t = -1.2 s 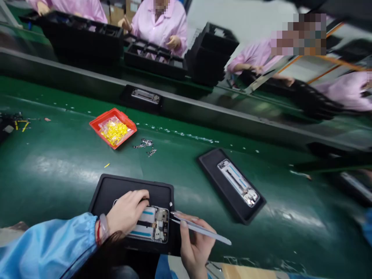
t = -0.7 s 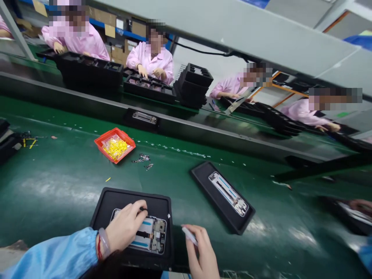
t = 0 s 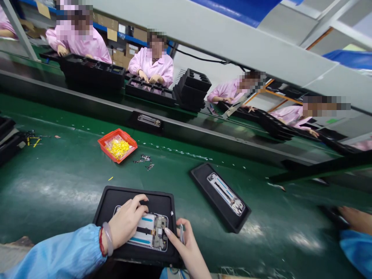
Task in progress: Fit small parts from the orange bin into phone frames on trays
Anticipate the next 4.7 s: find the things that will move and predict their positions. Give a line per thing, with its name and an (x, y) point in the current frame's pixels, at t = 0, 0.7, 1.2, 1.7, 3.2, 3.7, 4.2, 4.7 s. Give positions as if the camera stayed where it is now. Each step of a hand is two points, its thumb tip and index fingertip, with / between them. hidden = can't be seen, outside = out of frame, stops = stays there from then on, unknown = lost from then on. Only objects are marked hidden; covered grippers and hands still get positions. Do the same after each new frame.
metal tweezers: (182, 233) (186, 234) (186, 230) (220, 216) (180, 157) (172, 164) (165, 171) (156, 179)
black tray: (137, 226) (136, 225) (137, 225) (168, 198) (205, 139) stops
silver phone frame: (141, 229) (142, 229) (142, 229) (165, 200) (203, 136) stops
black tray: (146, 122) (146, 122) (146, 122) (146, 122) (164, 144) (151, 177) (133, 225) (133, 221)
silver phone frame: (149, 120) (149, 120) (149, 120) (149, 120) (166, 141) (164, 181) (164, 181) (152, 185)
left hand: (136, 210)/(146, 213) (137, 209)/(146, 213) (137, 209)/(145, 213) (125, 201)/(128, 202) (112, 197)/(116, 205) (114, 194)/(118, 196) (110, 199)/(110, 187) (108, 193)/(109, 182)
right hand: (167, 228)/(176, 227) (171, 230)/(177, 227) (172, 227)/(175, 226) (202, 210)/(204, 210) (182, 156)/(178, 154) unknown

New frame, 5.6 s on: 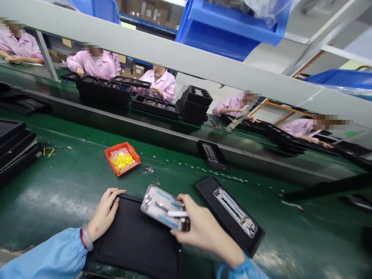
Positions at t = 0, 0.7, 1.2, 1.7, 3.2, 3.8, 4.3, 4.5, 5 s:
metal tweezers: (176, 214) (164, 176) (164, 171) (162, 173) (138, 170) (134, 161) (133, 165) (132, 165) (153, 160)
black tray: (137, 236) (142, 222) stops
silver phone frame: (165, 209) (143, 223) stops
left hand: (118, 198)/(125, 193) (118, 196)/(125, 193) (119, 196)/(125, 194) (121, 197)/(126, 195) (124, 166)/(128, 165) (121, 163)/(124, 166) (122, 165)/(125, 167) (122, 165)/(127, 166) (119, 159)/(124, 158)
right hand: (177, 230)/(174, 202) (159, 179)/(161, 181) (157, 176)/(159, 178) (157, 180)/(159, 179) (137, 163)/(134, 164) (127, 161)/(124, 163) (126, 165)/(124, 167) (125, 166)/(123, 168) (139, 155)/(140, 158)

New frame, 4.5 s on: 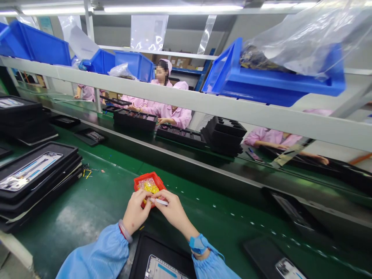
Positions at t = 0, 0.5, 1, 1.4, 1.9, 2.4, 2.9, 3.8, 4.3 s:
metal tweezers: (160, 201) (185, 200) (197, 226) (196, 259) (223, 273) (219, 267) (214, 278) outside outside
small dark strip part: hidden hidden (173, 209) (180, 234) (180, 250) (179, 262) (181, 266) (182, 269) (184, 273)
left hand: (148, 199)/(153, 200) (145, 190)/(150, 189) (173, 220)/(171, 213) (184, 235)/(178, 230) outside (176, 273)/outside (176, 277)/outside outside outside
right hand: (152, 200)/(150, 202) (170, 192)/(168, 195) (183, 212)/(178, 215) (175, 251)/(176, 244) (225, 250)/(215, 275) (202, 272)/(203, 268) (194, 276)/outside (193, 277)/outside outside

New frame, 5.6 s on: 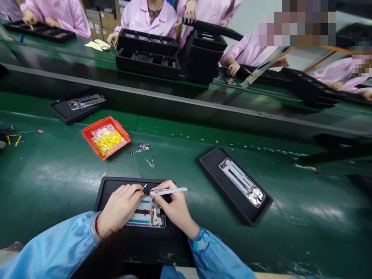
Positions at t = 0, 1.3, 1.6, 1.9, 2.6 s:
small dark strip part: (144, 187) (146, 194) stops
left hand: (141, 194)/(142, 197) (133, 203)/(141, 203) (135, 202)/(141, 202) (135, 201)/(140, 201) (135, 198)/(143, 201)
right hand: (152, 192)/(156, 193) (151, 197)/(149, 196) stops

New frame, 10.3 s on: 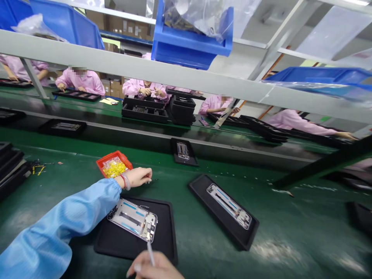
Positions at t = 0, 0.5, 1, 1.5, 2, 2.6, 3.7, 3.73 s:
metal tweezers: (151, 253) (153, 179) (150, 167) (142, 165) (140, 167) (136, 171) stops
small dark strip part: hidden (146, 176) (135, 168) (129, 163) (131, 166) stops
left hand: (149, 179)/(147, 181) (142, 177)/(142, 177) (133, 167)/(133, 169) (126, 165)/(129, 164) (128, 165)/(130, 167) (120, 162)/(122, 165) (127, 166)/(127, 169) (127, 166)/(127, 169)
right hand: (132, 264)/(131, 272) (147, 181)/(146, 182) (137, 169)/(136, 171) (130, 163)/(130, 169) (132, 166)/(132, 170) (136, 172)/(130, 171) (131, 168)/(130, 170) (131, 168)/(129, 170)

